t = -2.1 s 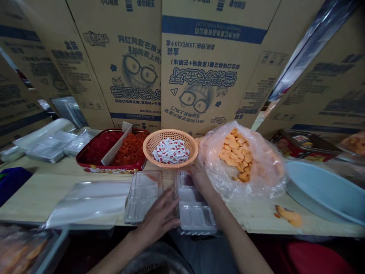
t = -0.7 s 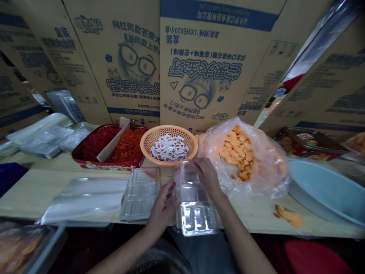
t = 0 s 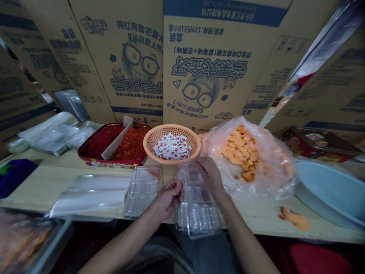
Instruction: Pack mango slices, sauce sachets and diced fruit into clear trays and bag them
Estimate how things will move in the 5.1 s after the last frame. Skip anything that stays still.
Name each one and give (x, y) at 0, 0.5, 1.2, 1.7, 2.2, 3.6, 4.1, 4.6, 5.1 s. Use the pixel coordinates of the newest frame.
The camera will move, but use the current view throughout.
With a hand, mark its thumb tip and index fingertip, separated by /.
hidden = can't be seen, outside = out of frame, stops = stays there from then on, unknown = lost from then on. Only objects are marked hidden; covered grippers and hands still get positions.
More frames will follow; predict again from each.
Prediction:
clear plastic compartment tray: (198, 198) (198, 199) (199, 199) (200, 201) (196, 197) (200, 195) (196, 195) (186, 190) (163, 195)
orange mango slice: hidden hidden hidden hidden hidden (202, 156) (191, 166) (182, 164) (165, 168)
left hand: (183, 183)/(180, 187) (185, 184)/(182, 186) (185, 183)/(183, 187) (190, 190)/(186, 180) (184, 189)/(174, 170) (199, 185)/(187, 168) (192, 185)/(184, 167) (179, 183)/(176, 165) (157, 187)/(159, 169)
right hand: (197, 164)/(194, 161) (198, 164)/(195, 161) (198, 164)/(195, 161) (193, 165)/(191, 162) (202, 163)/(199, 159) (206, 158)/(209, 157) (212, 158)/(211, 159) (243, 172)/(243, 172) (181, 169)/(174, 175)

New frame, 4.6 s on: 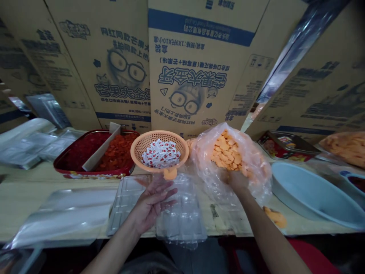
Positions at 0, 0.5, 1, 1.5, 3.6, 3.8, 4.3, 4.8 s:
clear plastic compartment tray: (173, 202) (151, 208) (130, 211) (118, 213) (92, 197) (93, 197) (89, 197) (88, 199)
orange mango slice: (170, 174) (152, 178) (129, 183) (116, 189) (87, 179) (89, 177) (84, 179) (83, 179)
orange mango slice: hidden (162, 179) (141, 182) hidden (99, 175) (100, 173) (95, 173) (94, 174)
pair of white and red sauce sachets: hidden hidden hidden hidden (147, 149) (135, 150) (97, 189) (82, 196)
left hand: (167, 193)/(164, 174) (143, 200)/(146, 179) (124, 208)/(130, 187) (110, 211)/(120, 188) (84, 202)/(87, 183) (87, 201)/(89, 182) (85, 201)/(85, 184) (83, 205)/(86, 188)
right hand: (229, 176)/(228, 176) (168, 179)/(161, 186) (140, 178)/(134, 177) (118, 190)/(112, 196) (147, 154)/(148, 153) (132, 156)/(134, 159) (104, 187)/(101, 183) (96, 198)/(87, 194)

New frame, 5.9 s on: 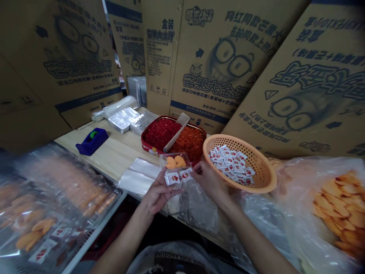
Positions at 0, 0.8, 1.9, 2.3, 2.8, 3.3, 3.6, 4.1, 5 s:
clear plastic compartment tray: (178, 181) (150, 173) (149, 156) (149, 155) (149, 154) (150, 154) (148, 154) (143, 155) (137, 157)
orange mango slice: (171, 162) (139, 157) (139, 145) (139, 145) (139, 144) (140, 144) (139, 144) (133, 144) (125, 147)
orange mango slice: (180, 161) (148, 155) (146, 142) (147, 142) (146, 141) (147, 142) (147, 142) (140, 142) (133, 143)
pair of white and red sauce sachets: (179, 177) (148, 169) (148, 153) (148, 152) (149, 152) (149, 152) (148, 152) (143, 152) (135, 154)
orange diced fruit piece: hidden hidden (162, 162) (162, 161) (162, 160) (163, 160) (160, 160) (157, 160) (150, 160)
orange diced fruit piece: hidden hidden hidden hidden (146, 166) (147, 166) (148, 166) (141, 168) (134, 171)
left hand: (173, 189)/(169, 166) (141, 179)/(137, 161) (144, 162)/(139, 146) (142, 156)/(141, 146) (141, 154)/(141, 145) (141, 155)/(141, 145) (141, 155)/(141, 146) (135, 155)/(133, 146) (127, 158)/(124, 149)
right hand: (192, 172)/(194, 172) (182, 155)/(181, 152) (164, 154)/(162, 154) (147, 161)/(142, 159) (182, 157)/(181, 156) (169, 152)/(170, 150) (146, 161)/(147, 161) (180, 157)/(181, 156) (175, 140)/(173, 139)

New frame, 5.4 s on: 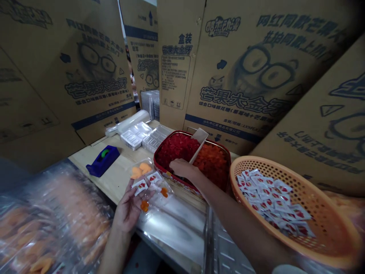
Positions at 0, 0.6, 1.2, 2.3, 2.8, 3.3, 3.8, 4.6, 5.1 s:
clear plastic compartment tray: (148, 185) (152, 190) (160, 208) (164, 223) (179, 242) (179, 247) (219, 245) (245, 232) (242, 198)
orange mango slice: (136, 173) (139, 176) (147, 187) (154, 198) (165, 208) (167, 212) (214, 203) (252, 200) (262, 180)
orange mango slice: (145, 168) (149, 172) (158, 185) (165, 196) (170, 203) (176, 212) (230, 211) (266, 214) (275, 195)
pair of white and red sauce sachets: (147, 182) (150, 187) (159, 201) (162, 217) (172, 232) (177, 238) (221, 233) (247, 224) (247, 195)
orange diced fruit piece: (165, 192) (169, 198) hidden (183, 240) (197, 265) outside outside (248, 267) (230, 223)
orange diced fruit piece: (145, 205) (148, 211) (155, 232) (156, 250) (167, 270) outside (198, 254) (215, 225) (212, 186)
dark red diced fruit piece: hidden (165, 186) hidden (170, 245) (182, 270) outside (214, 270) (230, 244) (218, 204)
clear plastic tray lid: (229, 245) (229, 245) (229, 245) (226, 251) (188, 241) (180, 239) (216, 234) (240, 223) (236, 191)
clear plastic packaging bag: (175, 224) (175, 224) (175, 224) (175, 224) (175, 224) (175, 224) (175, 224) (172, 219) (166, 268)
left hand: (138, 189)/(135, 175) (140, 193)/(138, 179) (148, 208)/(147, 189) (153, 223)/(152, 202) (154, 221)/(164, 209) (167, 247)/(163, 214) (185, 206)/(185, 200) (182, 196)/(180, 198) (173, 245)/(167, 247)
right hand: (175, 170)/(172, 171) (170, 184)/(168, 184) (167, 228)/(163, 222) (232, 215)/(224, 210) (170, 194)/(169, 199) (174, 196)/(176, 189) (230, 228)/(228, 221) (264, 227)/(264, 216) (269, 204)/(264, 194)

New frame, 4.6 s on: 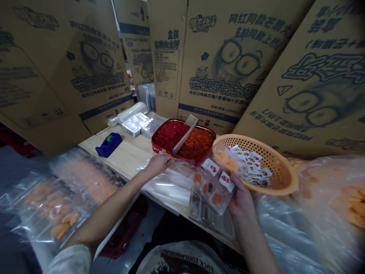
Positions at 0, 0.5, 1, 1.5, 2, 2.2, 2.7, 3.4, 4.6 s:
clear plastic compartment tray: (217, 179) (214, 155) (207, 149) (198, 149) (194, 153) (193, 157) (200, 143) (192, 156) (173, 170)
orange mango slice: (223, 158) (227, 141) (220, 139) (211, 138) (205, 140) (202, 142) (214, 132) (201, 140) (174, 148)
orange mango slice: (231, 165) (234, 149) (227, 146) (220, 146) (213, 148) (211, 150) (221, 141) (209, 147) (183, 151)
pair of white and red sauce sachets: (219, 174) (217, 153) (209, 148) (198, 149) (194, 154) (193, 158) (201, 144) (190, 156) (173, 165)
orange diced fruit piece: (217, 199) (206, 172) (197, 166) (187, 168) (184, 173) (189, 179) (189, 166) (184, 176) (177, 188)
orange diced fruit piece: (197, 178) (194, 150) (187, 143) (177, 147) (172, 154) (174, 162) (177, 142) (169, 159) hidden
dark red diced fruit piece: (206, 188) (198, 161) (190, 154) (181, 158) (178, 163) (180, 171) (182, 155) (177, 169) (169, 183)
clear plastic tray lid: (217, 179) (214, 155) (207, 149) (199, 150) (195, 154) (193, 157) (201, 144) (192, 156) (173, 170)
clear plastic packaging bag: (167, 177) (161, 197) (157, 209) (156, 213) (157, 210) (155, 209) (156, 214) (157, 209) (151, 223)
left hand: (174, 161)/(172, 164) (165, 184)/(162, 188) (164, 195)/(163, 193) (165, 199)/(163, 195) (160, 194)/(158, 193) (156, 192)/(155, 192) (161, 200)/(158, 198) (156, 195)/(157, 194) (159, 171)/(162, 175)
right hand: (229, 173)/(230, 168) (230, 155)/(228, 151) (220, 150)/(219, 145) (211, 152)/(213, 147) (206, 155)/(209, 152) (204, 157)/(207, 154) (215, 146)/(214, 140) (204, 156)/(205, 154) (182, 159)/(186, 160)

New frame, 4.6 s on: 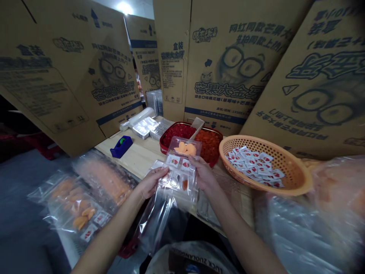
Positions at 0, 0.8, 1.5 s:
clear plastic compartment tray: (180, 167) (167, 209) (51, 260)
orange mango slice: (181, 148) (166, 186) (32, 257)
orange mango slice: (190, 150) (176, 189) (58, 235)
pair of white and red sauce sachets: (180, 163) (167, 208) (53, 270)
orange diced fruit piece: (185, 184) (170, 234) hidden
dark red diced fruit piece: (177, 180) (160, 233) hidden
clear plastic tray lid: (180, 167) (167, 209) (51, 260)
clear plastic packaging bag: (162, 213) (165, 215) (48, 257)
left hand: (168, 168)/(170, 172) (162, 174)/(163, 172) (3, 248)/(19, 243)
right hand: (189, 157)/(193, 159) (172, 177)/(173, 176) (142, 203)/(135, 195)

